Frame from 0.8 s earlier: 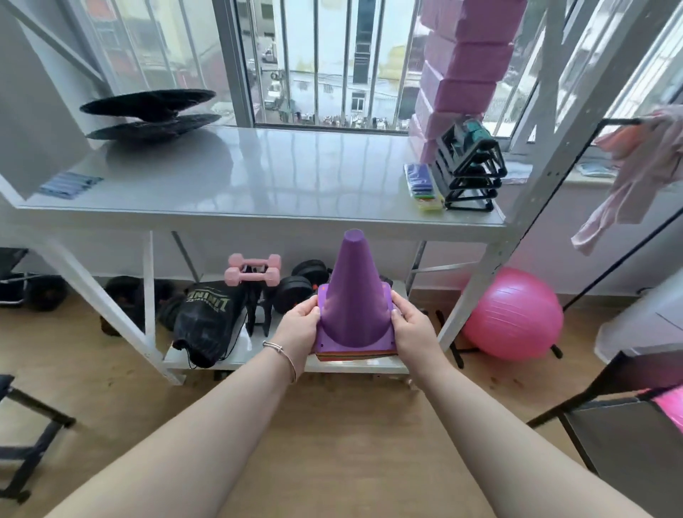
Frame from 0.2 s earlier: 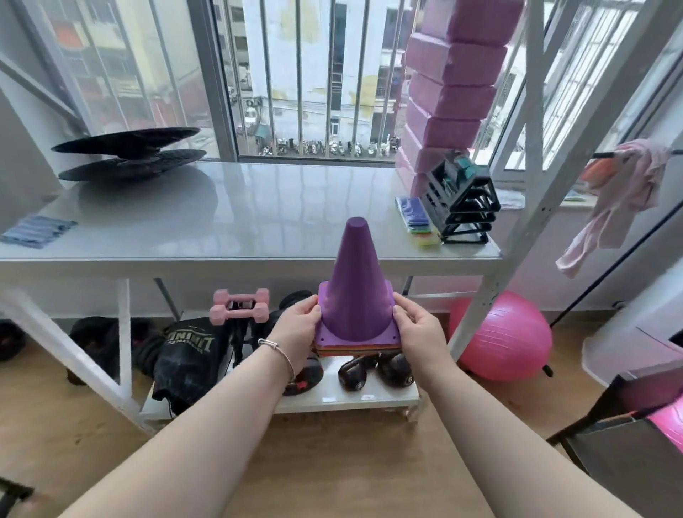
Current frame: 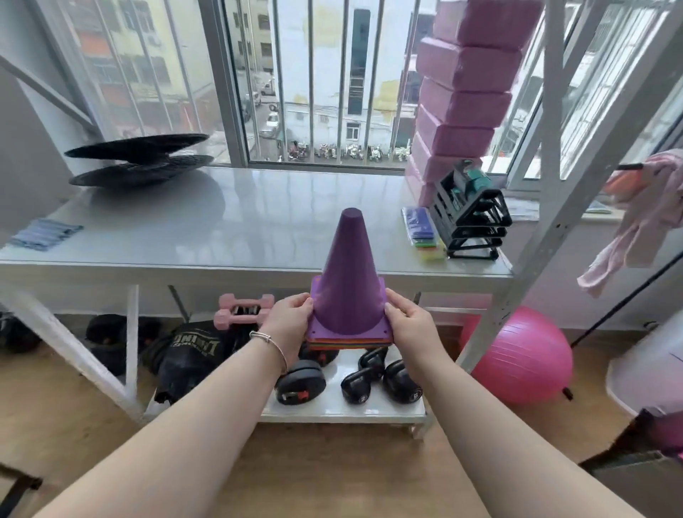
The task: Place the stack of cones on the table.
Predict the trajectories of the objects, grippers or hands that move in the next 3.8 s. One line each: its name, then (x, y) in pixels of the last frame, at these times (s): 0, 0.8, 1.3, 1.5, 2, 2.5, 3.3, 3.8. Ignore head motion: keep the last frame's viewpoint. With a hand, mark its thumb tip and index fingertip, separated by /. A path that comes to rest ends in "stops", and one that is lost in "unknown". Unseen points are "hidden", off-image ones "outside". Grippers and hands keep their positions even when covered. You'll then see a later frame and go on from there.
stack of cones with purple top: (350, 286) (341, 224) (322, 192) (319, 184) (322, 175) (324, 170) (327, 160) (326, 159)
left hand: (314, 303)/(331, 305) (312, 241)/(322, 242) (298, 206)/(303, 211) (298, 203)/(303, 202) (304, 189)/(310, 195) (304, 191)/(308, 195) (305, 182)/(314, 181) (306, 177)/(308, 180)
right hand: (385, 308)/(375, 292) (370, 237)/(364, 236) (342, 203)/(334, 202) (337, 195)/(332, 200) (344, 200)/(340, 205) (347, 190)/(340, 195) (350, 184)/(341, 185) (346, 179)/(341, 177)

